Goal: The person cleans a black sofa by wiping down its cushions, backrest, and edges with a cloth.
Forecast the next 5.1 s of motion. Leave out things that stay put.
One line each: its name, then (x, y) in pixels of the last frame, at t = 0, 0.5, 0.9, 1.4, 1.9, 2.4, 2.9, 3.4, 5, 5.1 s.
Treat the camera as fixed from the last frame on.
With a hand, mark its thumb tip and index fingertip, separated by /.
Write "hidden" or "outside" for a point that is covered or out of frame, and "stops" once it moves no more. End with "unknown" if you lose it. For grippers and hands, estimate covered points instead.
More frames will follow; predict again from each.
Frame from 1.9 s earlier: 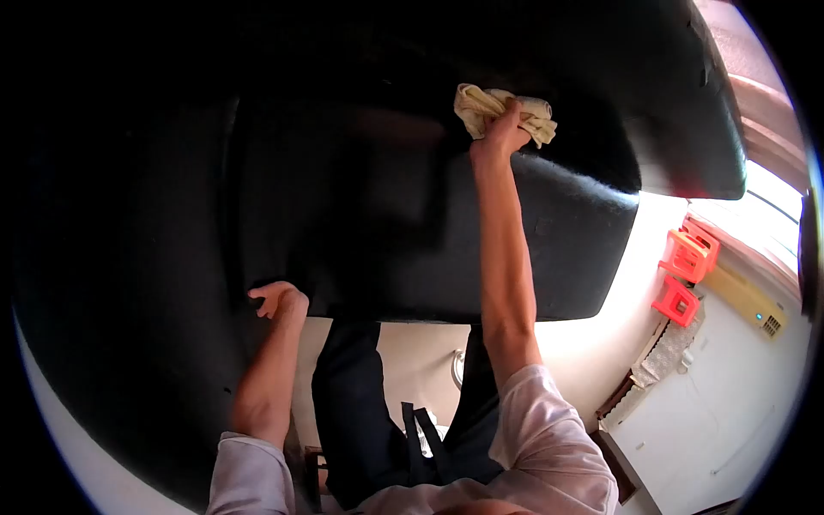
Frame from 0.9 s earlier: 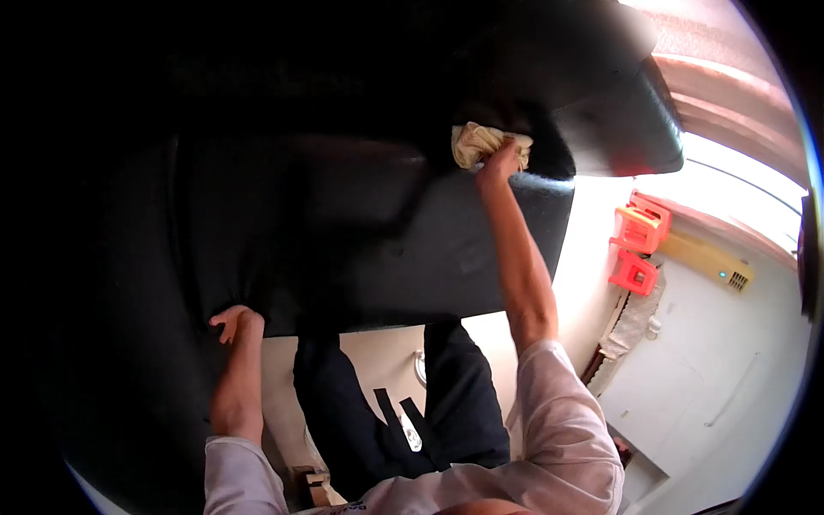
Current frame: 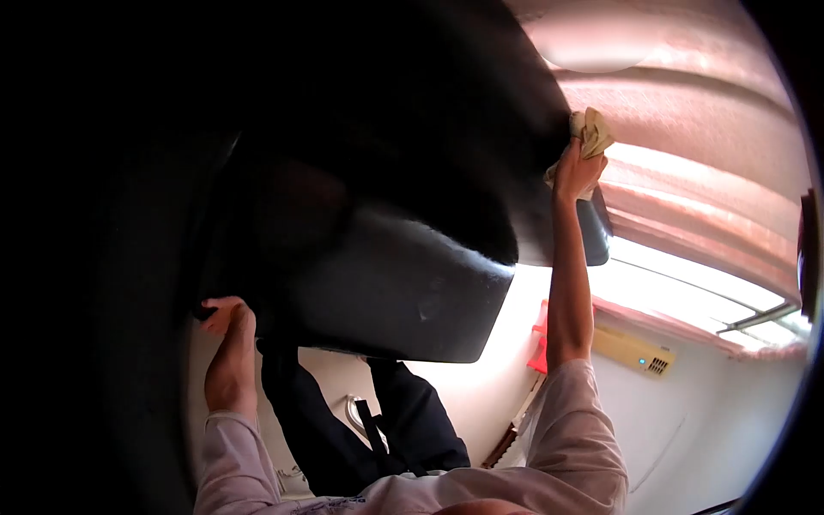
pale yellow cloth: (585, 144) (314, 62) (280, 101) (442, 185) (360, 98) (493, 199) (355, 53) (403, 34) outside (522, 22)
right hand: (579, 140)/(595, 145) (322, 90)/(302, 65) (278, 109)/(246, 113) (445, 195)/(423, 189) (370, 98)/(327, 91) (495, 204)/(474, 200) (368, 19)/(335, 15) (430, 31)/(378, 9) outside (533, 36)/(547, 10)

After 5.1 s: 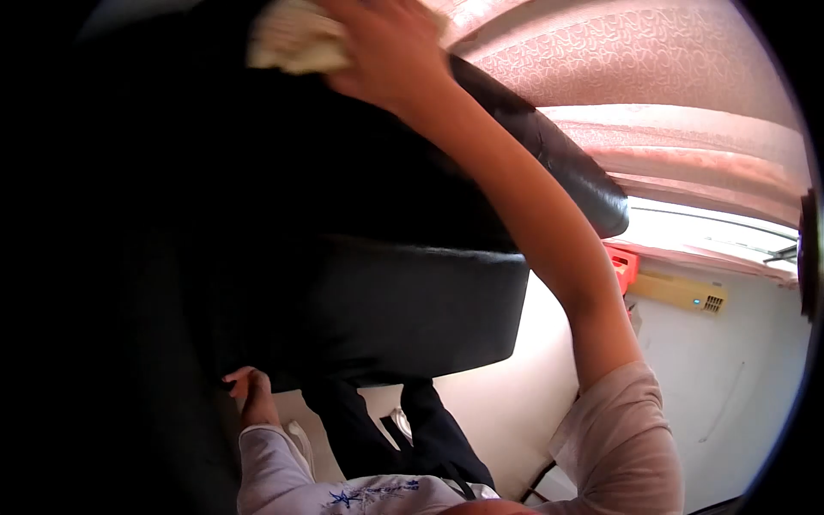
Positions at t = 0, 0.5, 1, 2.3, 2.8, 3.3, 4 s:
pale yellow cloth: (315, 36) (471, 82) (157, 46) (617, 199) (631, 211) (623, 225) (595, 211)
left hand: (221, 376)/(223, 395) (223, 381)/(232, 396) (222, 376)/(227, 389) (530, 150)/(554, 130) (530, 152)/(547, 125) (546, 159)/(553, 127) (552, 164)/(561, 134)
right hand: (344, 40)/outside (456, 67)/(492, 43) (146, 75)/(150, 17) (610, 204)/(625, 190) (627, 213)/(637, 210) (615, 224)/(629, 234) (594, 220)/(602, 228)

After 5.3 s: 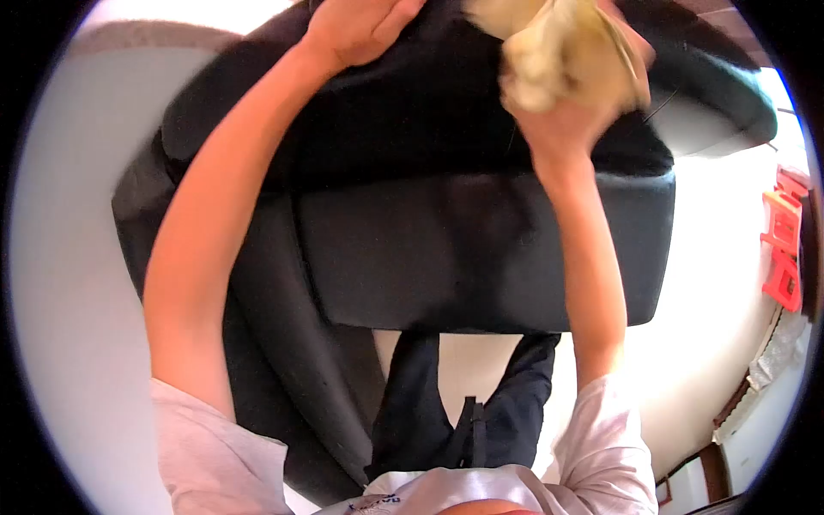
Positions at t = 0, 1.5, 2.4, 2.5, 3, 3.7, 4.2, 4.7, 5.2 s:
pale yellow cloth: (566, 54) (568, 172) (663, 181) (663, 182) (633, 251) (480, 298) (488, 297) stops
left hand: outside outside outside outside (351, 8)/outside (487, 453)/(489, 450) (331, 480)/(330, 473) (342, 498)/(341, 500) (373, 429)/(349, 409)
right hand: (500, 52)/(561, 15) (562, 185)/(575, 162) (659, 183)/(668, 163) (659, 181)/(672, 167) (626, 257)/(647, 244) (482, 309)/(484, 284) (491, 310)/(490, 280) (487, 308)/(488, 282) (482, 309)/(492, 289)

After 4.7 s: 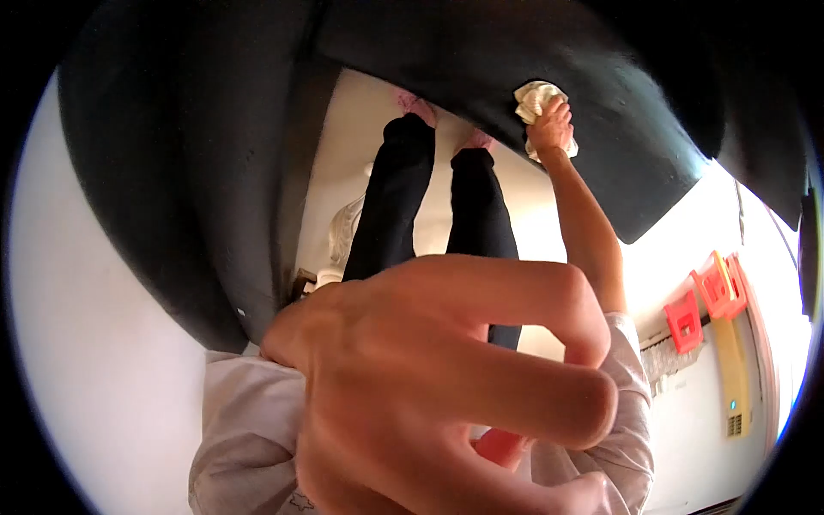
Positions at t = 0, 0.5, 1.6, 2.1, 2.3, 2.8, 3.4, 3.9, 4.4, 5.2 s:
pale yellow cloth: (542, 111) (539, 115) (331, 46) (332, 27) outside outside (236, 88) outside (253, 12) (269, 20)
left hand: (576, 457)/(566, 466) (348, 218)/(322, 164) unknown
right hand: (534, 124)/(559, 97) (526, 121)/(556, 108) (326, 60)/(346, 24) (327, 32)/(348, 5) outside outside (240, 86)/(230, 84) outside (266, 14)/(242, 0) (275, 30)/(257, 3)

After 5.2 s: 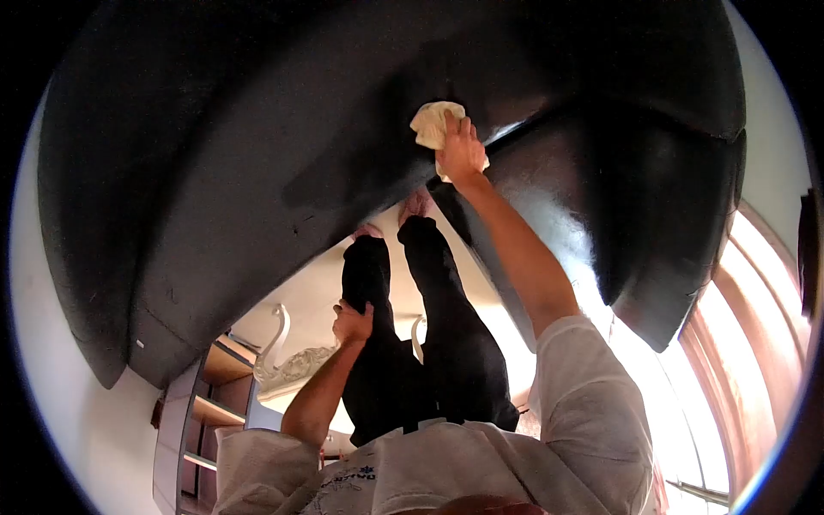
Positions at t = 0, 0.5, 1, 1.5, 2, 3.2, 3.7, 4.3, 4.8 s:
pale yellow cloth: (443, 130) (442, 124) (449, 149) (456, 157) (460, 158) (272, 196) (436, 98) (328, 222) (322, 259)
left hand: (369, 307)/(342, 305) (371, 309)/(343, 306) (361, 305)/(340, 303) (333, 283)/(320, 273) (328, 279)/(316, 268) (375, 321)/(368, 313) (400, 319)/(389, 313) (393, 323)/(385, 318) (386, 320)/(379, 318)
right hand: (438, 143)/(447, 103) (438, 141)/(450, 105) (449, 167)/(461, 131) (446, 159)/(467, 140) (452, 157)/(469, 141) (286, 206)/(269, 176) (443, 121)/(438, 85) (333, 245)/(333, 214) (338, 261)/(312, 247)

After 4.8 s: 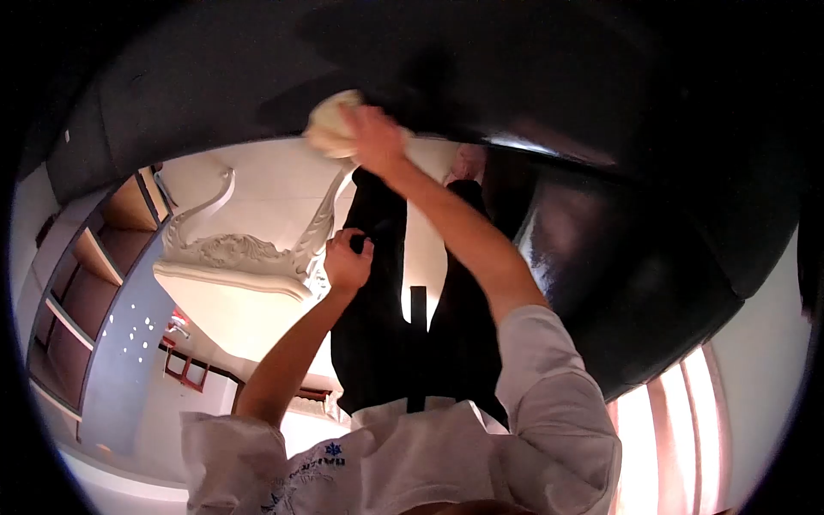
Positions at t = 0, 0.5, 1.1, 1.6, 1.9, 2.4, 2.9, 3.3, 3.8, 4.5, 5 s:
pale yellow cloth: (345, 127) (527, 140) (246, 75) (144, 125) (198, 132) (325, 117) (216, 153) (122, 173) (133, 164) (232, 108) (120, 155)
left hand: (368, 242)/(360, 235) (352, 256)/(321, 247) (305, 204)/(295, 195) (277, 209)/(275, 208) (293, 207)/(288, 207) (298, 216)/(293, 216) (249, 205)/(257, 209) (205, 198)/(219, 199) (217, 188)/(230, 194) (202, 199)/(203, 198) (160, 200)/(165, 202)
right hand: (360, 141)/(347, 105) (516, 125)/(560, 129) (231, 81)/(265, 45) (152, 135)/(141, 117) (208, 127)/(188, 140) (336, 131)/(313, 141) (220, 158)/(214, 168) (126, 168)/(124, 184) (140, 160)/(132, 177) (239, 116)/(231, 127) (123, 153)/(119, 163)

